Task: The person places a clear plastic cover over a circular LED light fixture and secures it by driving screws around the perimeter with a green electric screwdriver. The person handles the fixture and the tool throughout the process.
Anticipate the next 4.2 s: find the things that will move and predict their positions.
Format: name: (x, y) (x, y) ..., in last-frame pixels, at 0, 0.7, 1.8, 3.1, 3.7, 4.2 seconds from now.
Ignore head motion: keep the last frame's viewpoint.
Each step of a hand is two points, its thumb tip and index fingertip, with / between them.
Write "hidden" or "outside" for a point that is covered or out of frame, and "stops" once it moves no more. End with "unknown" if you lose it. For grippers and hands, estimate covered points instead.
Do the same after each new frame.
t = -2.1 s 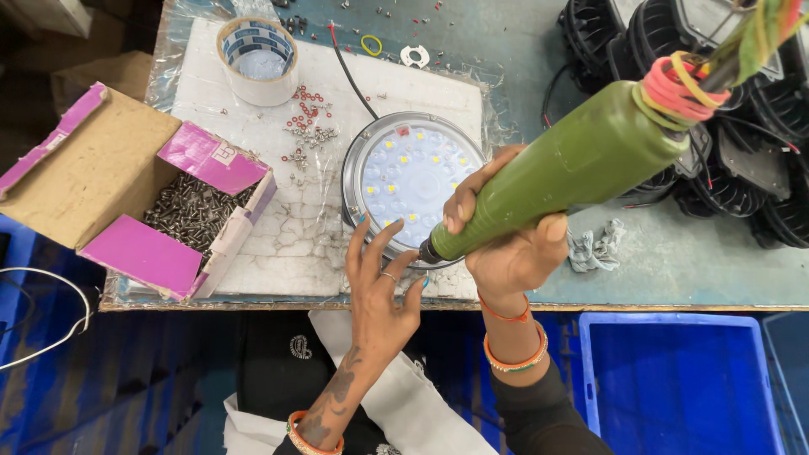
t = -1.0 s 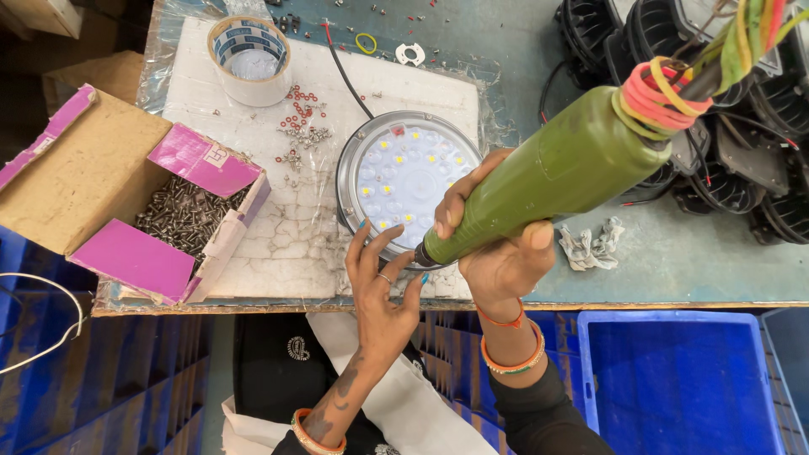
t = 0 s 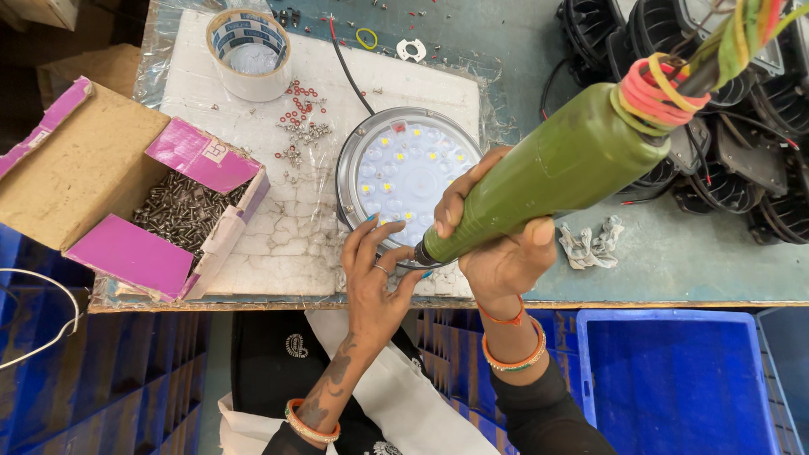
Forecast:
green electric screwdriver: (554, 169) (541, 171) (534, 168) (562, 201) (592, 175) (589, 178)
left hand: (423, 272)/(412, 258) (424, 276)/(409, 257) (420, 282)/(414, 234) (400, 202)/(358, 164) (407, 268)/(397, 246) (416, 267)/(414, 261)
right hand: (554, 228)/(481, 182) (549, 224)/(476, 183) (551, 225)/(474, 178) (594, 247)/(502, 196) (622, 236)/(516, 180) (620, 239)/(514, 186)

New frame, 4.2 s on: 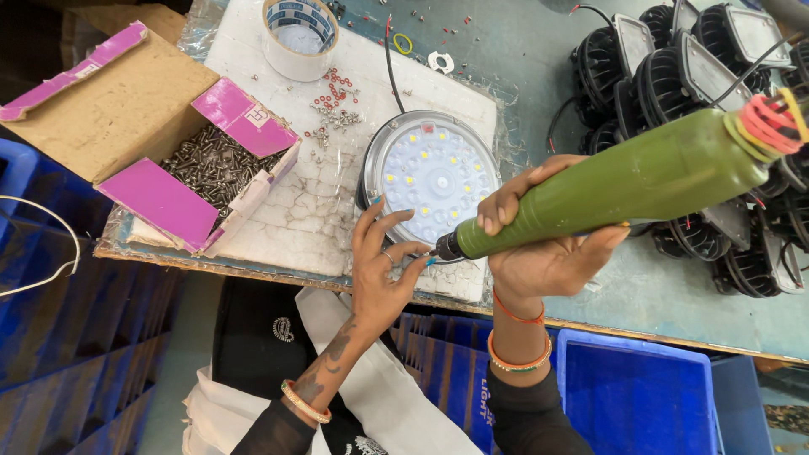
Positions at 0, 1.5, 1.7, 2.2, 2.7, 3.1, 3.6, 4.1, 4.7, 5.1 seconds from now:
green electric screwdriver: (613, 185) (584, 206) (587, 209) (604, 197) (600, 200) (594, 204) (587, 206) (591, 204) stops
right hand: (636, 239)/(541, 187) (603, 255)/(524, 202) (605, 250)/(531, 198) (631, 247)/(540, 196) (616, 238)/(534, 197) (610, 244)/(530, 198) (603, 249)/(531, 199) (600, 253)/(526, 202) (606, 246)/(524, 199) (601, 254)/(524, 203)

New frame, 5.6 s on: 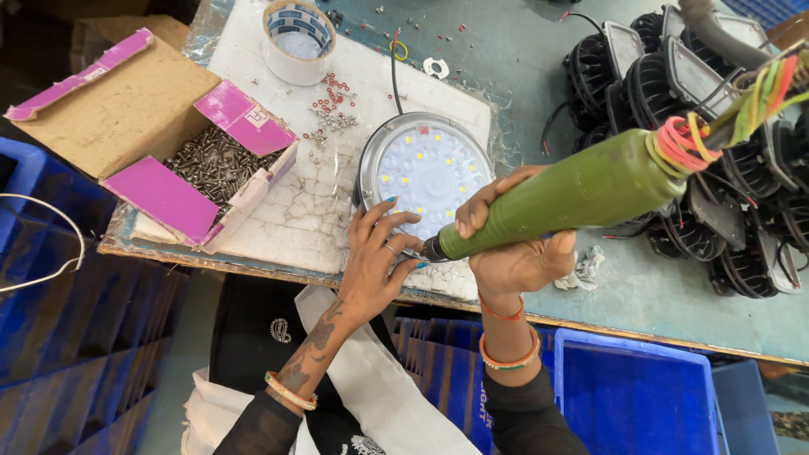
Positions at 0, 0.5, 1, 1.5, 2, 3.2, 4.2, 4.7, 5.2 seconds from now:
green electric screwdriver: (569, 192) (570, 208) (566, 205) (563, 183) (557, 176) (597, 210) (591, 203) (601, 209) (608, 212)
round LED light fixture with clear cover: (427, 185) (427, 186) (426, 186) (429, 184) (424, 191) (423, 199) stops
left hand: (419, 263)/(416, 251) (421, 263)/(417, 249) (420, 263)/(417, 246) (417, 265)/(417, 248) (404, 256)/(410, 230) (458, 179)/(454, 134) stops
right hand: (576, 235)/(507, 193) (573, 254)/(511, 201) (569, 248)/(508, 198) (572, 221)/(503, 190) (574, 215)/(503, 185) (608, 243)/(522, 211) (634, 236)/(527, 204) (651, 249)/(535, 212) (657, 254)/(543, 218)

